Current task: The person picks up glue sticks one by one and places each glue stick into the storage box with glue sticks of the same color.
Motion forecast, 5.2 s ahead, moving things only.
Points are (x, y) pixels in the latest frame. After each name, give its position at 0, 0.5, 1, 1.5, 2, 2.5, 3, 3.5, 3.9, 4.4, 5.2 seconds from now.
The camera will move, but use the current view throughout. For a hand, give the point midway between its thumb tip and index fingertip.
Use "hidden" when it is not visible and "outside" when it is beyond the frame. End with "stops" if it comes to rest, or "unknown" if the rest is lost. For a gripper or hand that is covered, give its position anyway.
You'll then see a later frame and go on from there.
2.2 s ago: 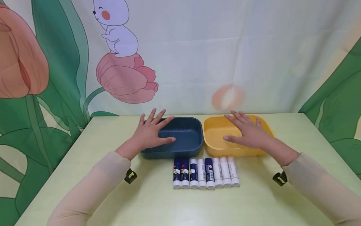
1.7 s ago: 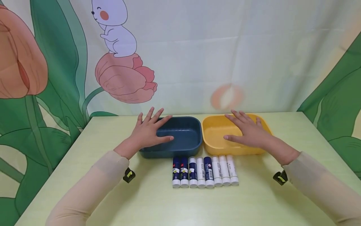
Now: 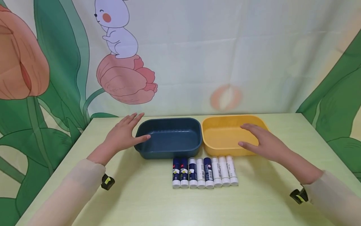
left hand: (146, 124) (140, 125) (138, 126) (138, 127) (140, 128) stops
right hand: (229, 133) (235, 140) (236, 146) (233, 151) (229, 156) (223, 157) (223, 158) (222, 158) (221, 159) (223, 159) (225, 159)

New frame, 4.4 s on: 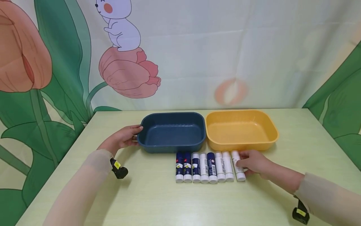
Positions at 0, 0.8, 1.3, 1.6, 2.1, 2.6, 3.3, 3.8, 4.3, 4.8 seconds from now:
white glue stick: (238, 166) (240, 166) (240, 161) (240, 156) (241, 140) (240, 122) (233, 101) (225, 96) (220, 103) (216, 116)
right hand: (226, 155) (229, 155) (228, 151) (228, 145) (228, 131) (228, 116) (221, 97) (214, 94) (209, 102) (207, 113)

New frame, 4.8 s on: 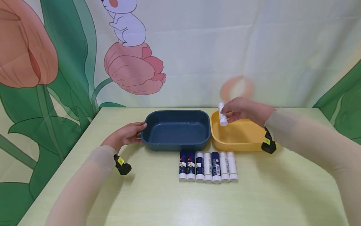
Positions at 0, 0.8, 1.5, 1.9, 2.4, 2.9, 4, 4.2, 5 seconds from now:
white glue stick: (222, 114) (218, 128) (217, 131) stops
right hand: (213, 111) (209, 125) (207, 131) (207, 129) (207, 126) (206, 126) (222, 108) (225, 111) (229, 147)

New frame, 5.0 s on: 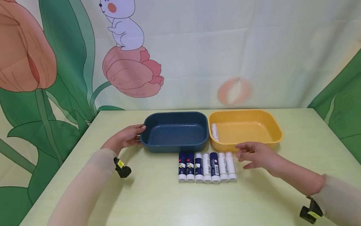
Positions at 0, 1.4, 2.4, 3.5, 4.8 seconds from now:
white glue stick: (231, 167) (232, 166) (236, 165) (240, 147) (239, 101)
right hand: (227, 147) (220, 157) (224, 155) (227, 139) (227, 98)

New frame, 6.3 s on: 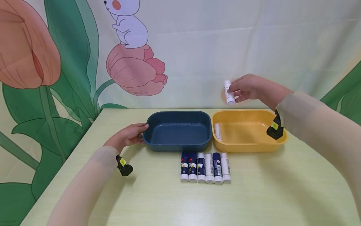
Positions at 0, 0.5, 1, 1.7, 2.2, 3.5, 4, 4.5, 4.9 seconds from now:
white glue stick: (229, 92) (228, 109) (227, 120) (225, 129) (225, 132) stops
right hand: (218, 91) (217, 107) (216, 118) (215, 126) (215, 129) (221, 123) (227, 114) (233, 122) (231, 138)

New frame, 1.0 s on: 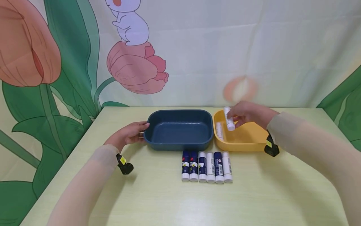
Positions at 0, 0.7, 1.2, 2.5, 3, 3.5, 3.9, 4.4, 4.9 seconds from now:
white glue stick: (229, 119) (227, 127) (226, 131) stops
right hand: (218, 117) (217, 125) (216, 128) (222, 122) (228, 112) (235, 120) (233, 137) (225, 151) (221, 155)

